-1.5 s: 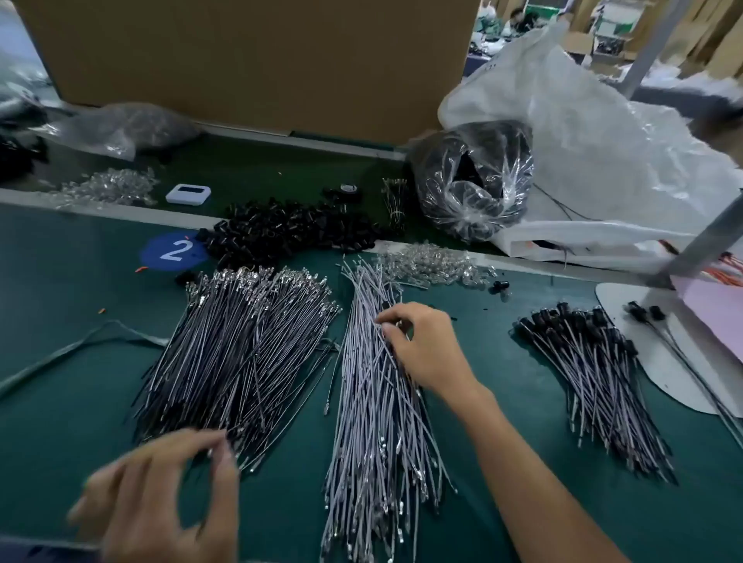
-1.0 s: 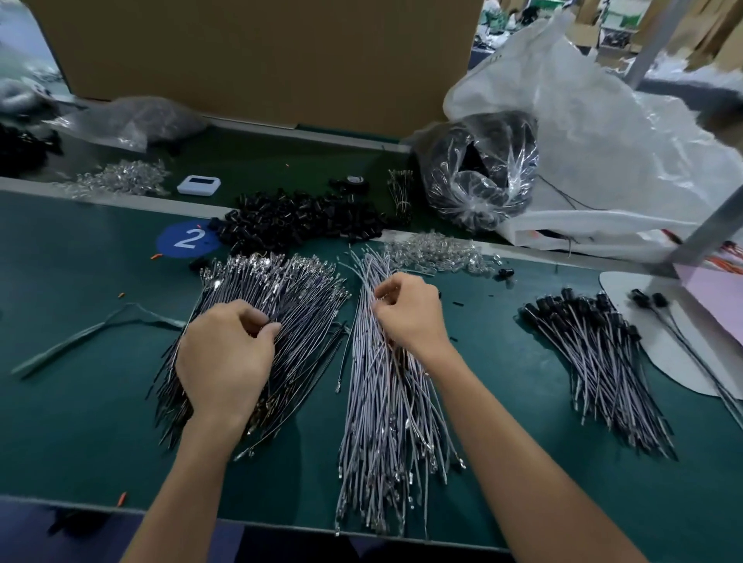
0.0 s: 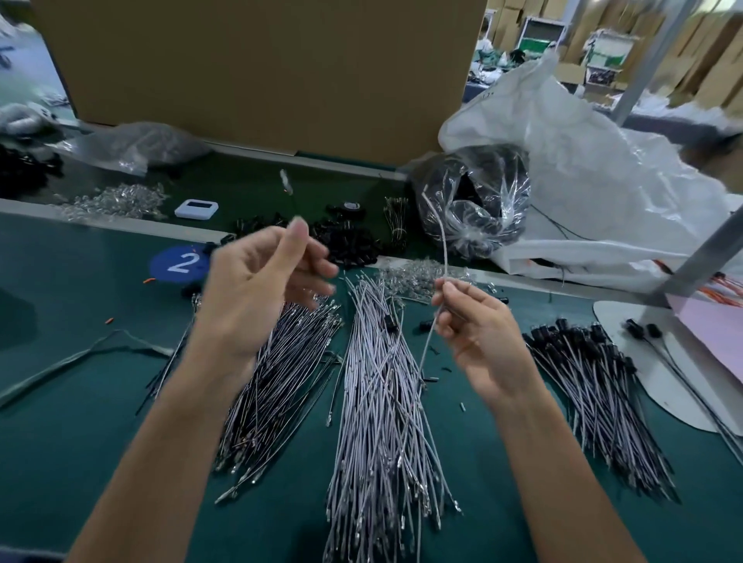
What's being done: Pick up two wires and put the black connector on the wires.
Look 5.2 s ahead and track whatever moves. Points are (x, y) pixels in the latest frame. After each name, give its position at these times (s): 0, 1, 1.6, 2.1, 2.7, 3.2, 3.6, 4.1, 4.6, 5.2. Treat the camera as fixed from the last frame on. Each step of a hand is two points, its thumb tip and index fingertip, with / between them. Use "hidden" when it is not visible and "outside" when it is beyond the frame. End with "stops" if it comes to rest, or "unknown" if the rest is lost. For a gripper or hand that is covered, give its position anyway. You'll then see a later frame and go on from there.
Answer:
black wire with metal terminals: (295, 226) (395, 321) (397, 326) (423, 325) (438, 361) (443, 331) (445, 339) (445, 344) (441, 347) (460, 325)
light grey wire with metal terminals: (441, 302) (439, 367) (428, 386) (449, 414) (471, 425) (484, 416) (486, 430) (489, 438) (486, 442) (494, 445)
left hand: (293, 222)/(324, 255) (396, 309)/(401, 306) (392, 305)/(394, 301) (424, 324)/(421, 316) (407, 310)/(404, 302) (398, 302)/(392, 298) (394, 304)/(395, 300) (401, 309)/(402, 303) (395, 303)/(394, 300) (402, 318)/(402, 286)
right hand: (440, 291)/(432, 285) (416, 318)/(420, 314) (399, 340)/(400, 334) (421, 300)/(417, 292) (409, 333)/(404, 329) (418, 309)/(413, 310) (425, 314)/(421, 318) (430, 318)/(425, 322) (421, 323)/(417, 327) (463, 309)/(459, 312)

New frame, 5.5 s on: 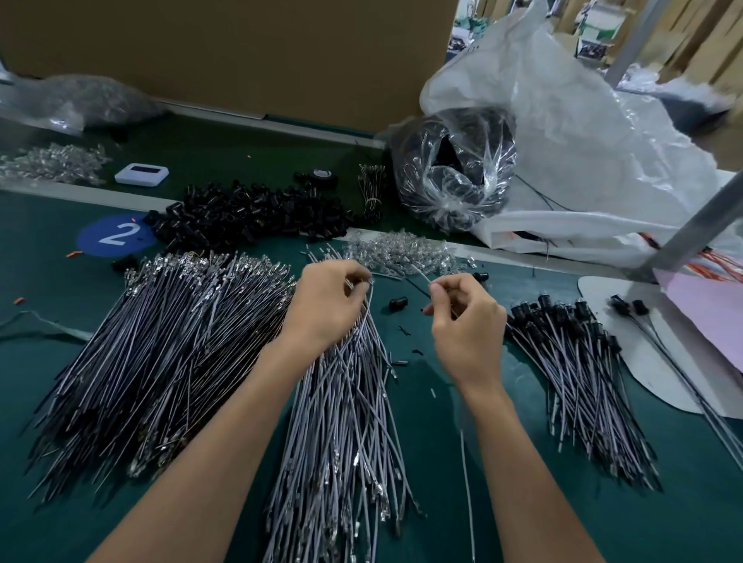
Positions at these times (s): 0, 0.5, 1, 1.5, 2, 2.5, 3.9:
black wire with metal terminals: (433, 300) (419, 300) (419, 321) (402, 305) (399, 313) (399, 313) (404, 333)
light grey wire with metal terminals: (462, 432) (459, 435) (452, 419) (436, 414) (451, 421) (451, 428) (457, 435)
black connector: hidden (360, 279) (385, 300) (370, 283) (351, 275) (367, 283) (384, 297)
left hand: (362, 281)/(370, 274) (356, 285)/(357, 263) (379, 308)/(374, 277) (362, 284)/(365, 276) (341, 280)/(339, 266) (358, 285)/(350, 272) (376, 299)/(364, 287)
right hand: (434, 284)/(429, 288) (419, 286)/(414, 289) (401, 293)/(396, 295) (404, 286)/(401, 289) (396, 300)/(393, 301) (396, 297)/(395, 299) (393, 304)/(394, 300)

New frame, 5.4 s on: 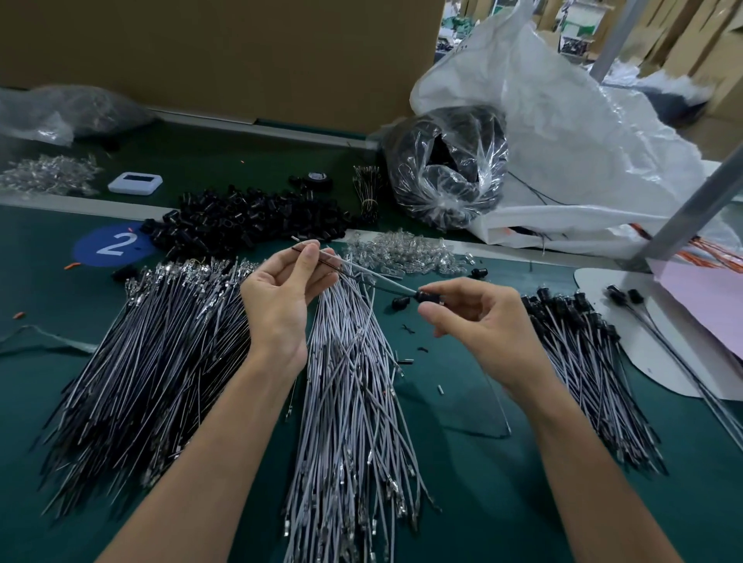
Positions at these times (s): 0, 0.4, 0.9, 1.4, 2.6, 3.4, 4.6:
black wire with metal terminals: (389, 291) (381, 294) (369, 309) (361, 321) (385, 322) (376, 316) (345, 297)
light grey wire with metal terminals: (474, 354) (451, 333) (433, 332) (418, 328) (396, 373) (383, 372) (381, 359)
black connector: (427, 298) (427, 308) (423, 324) (425, 331) (389, 281) (373, 272) (317, 242)
left hand: (316, 249)/(320, 246) (307, 248)/(311, 243) (300, 248)/(299, 243) (302, 250)/(302, 245) (389, 291)/(401, 280) (381, 285)/(376, 268) (335, 254)/(333, 237)
right hand: (420, 310)/(419, 296) (415, 314)/(419, 311) (417, 326)/(422, 327) (415, 338)/(422, 333) (406, 299)/(406, 239) (378, 320)/(387, 332) (363, 349)/(368, 367)

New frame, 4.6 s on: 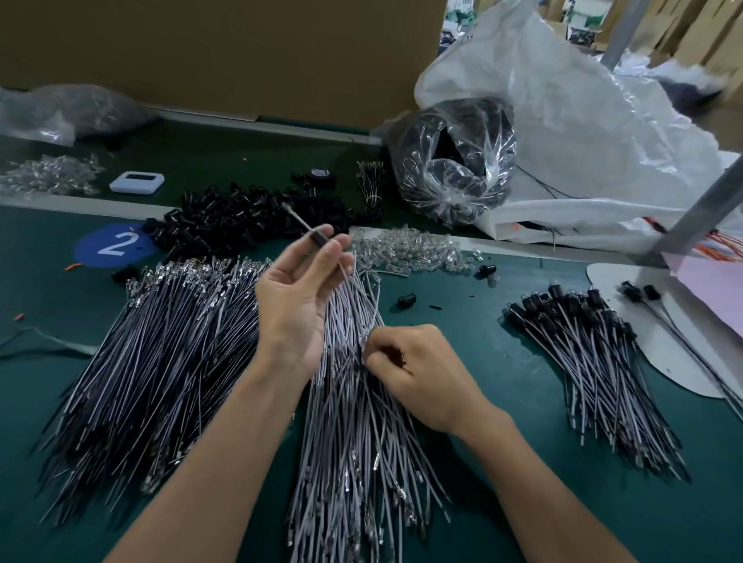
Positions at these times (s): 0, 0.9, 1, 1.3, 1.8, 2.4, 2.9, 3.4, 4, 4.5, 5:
black wire with metal terminals: (348, 296) (384, 323) (381, 325) (384, 329) (392, 335) (401, 343) (399, 347) stops
light grey wire with metal terminals: (387, 360) (405, 399) (406, 406) (407, 402) (409, 404) (412, 407) (408, 413) (406, 412) (407, 414) (445, 420) (461, 426)
black connector: (319, 239) (353, 262) (355, 263) (357, 268) (371, 274) (398, 299) (391, 292) (387, 290) (390, 290) (388, 292) (386, 295)
left hand: (337, 252)/(335, 234) (376, 271)/(362, 259) (379, 273)/(364, 263) (379, 276)/(366, 267) (393, 283)/(379, 267) (408, 286)/(406, 278) (384, 271)/(390, 261) (381, 271)/(384, 263) stops
right hand: (367, 349)/(373, 368) (383, 317)/(381, 341) (392, 316)/(393, 341) (389, 322)/(404, 351) (376, 318)/(380, 344) (392, 308)/(390, 333) (387, 310)/(390, 331) (391, 312)/(393, 314) stops

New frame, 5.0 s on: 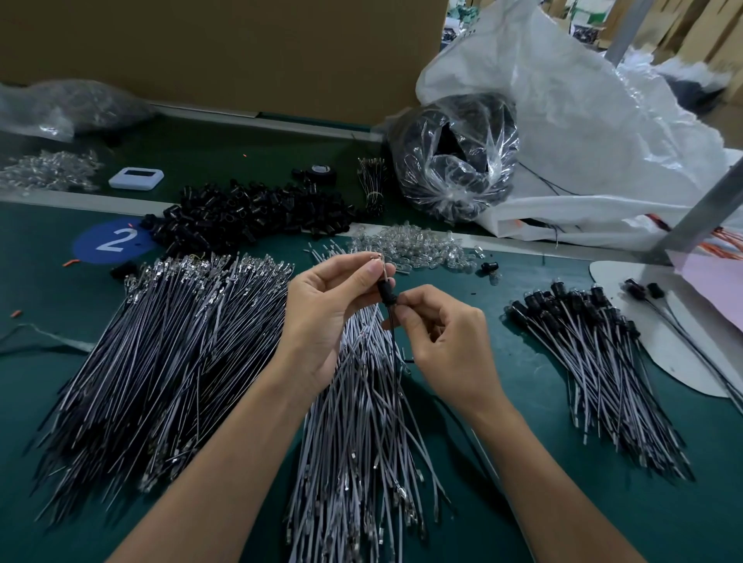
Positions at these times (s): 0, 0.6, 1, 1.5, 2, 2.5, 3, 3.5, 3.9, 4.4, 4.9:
black wire with metal terminals: (396, 342) (408, 346) (424, 356) (432, 350) (432, 348) (432, 350) (430, 352) (427, 353) (428, 345) (415, 353) (311, 341)
light grey wire with metal terminals: (462, 424) (469, 426) (468, 422) (467, 417) (466, 412) (473, 420) (474, 420) (474, 420) (446, 382) (424, 370) (368, 414)
black connector: (387, 291) (391, 288) (397, 288) (403, 286) (403, 284) (406, 287) (401, 291) (401, 292) (403, 274) (396, 267) (348, 256)
left hand: (379, 269)/(383, 260) (387, 269)/(388, 263) (395, 276)/(391, 282) (399, 278)/(401, 269) (399, 275)/(401, 263) (402, 283)/(406, 270) (402, 281)/(403, 270) (399, 286)/(405, 273) (414, 294)/(418, 273) (406, 284)/(412, 265) (345, 260)/(358, 262)
right hand: (395, 307)/(389, 307) (383, 303)/(390, 300) (388, 301)/(396, 297) (394, 300)/(404, 295) (395, 300)/(401, 288) (396, 301)/(404, 292) (391, 306)/(400, 300) (392, 305)/(396, 292) (404, 299)/(405, 294) (387, 307)/(396, 318) (446, 276)/(433, 265)

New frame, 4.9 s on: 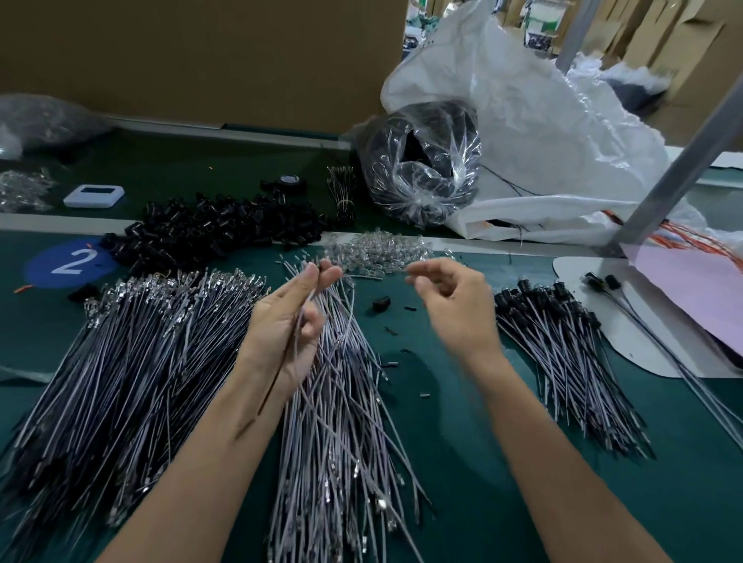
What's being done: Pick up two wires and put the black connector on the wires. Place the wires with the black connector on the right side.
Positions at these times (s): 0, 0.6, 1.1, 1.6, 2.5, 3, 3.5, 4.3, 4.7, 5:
black wire with metal terminals: (286, 354) (307, 360) (319, 339) (320, 334) (326, 325) hidden hidden (629, 344) stops
light grey wire with metal terminals: (346, 424) (363, 399) (359, 427) (362, 445) (365, 447) (527, 437) outside stops
black connector: (318, 266) (349, 273) (373, 286) (383, 301) (392, 297) hidden hidden (583, 298) stops
light grey wire with metal terminals: hidden hidden hidden hidden hidden hidden hidden (348, 316) (392, 255) (406, 266)
left hand: (316, 271)/(329, 272) (350, 284)/(352, 275) (374, 298)/(372, 285) (378, 306)/(377, 290) (384, 302)/(394, 291) (324, 258)/(359, 256) (313, 255)/(346, 266) (264, 250)/(304, 264) (316, 262)/(343, 277) (319, 268)/(345, 282)
right hand: (417, 280)/(404, 270) (418, 267)/(414, 264) (385, 280)/(380, 272) (386, 304)/(382, 283) (386, 300)/(390, 287) unknown

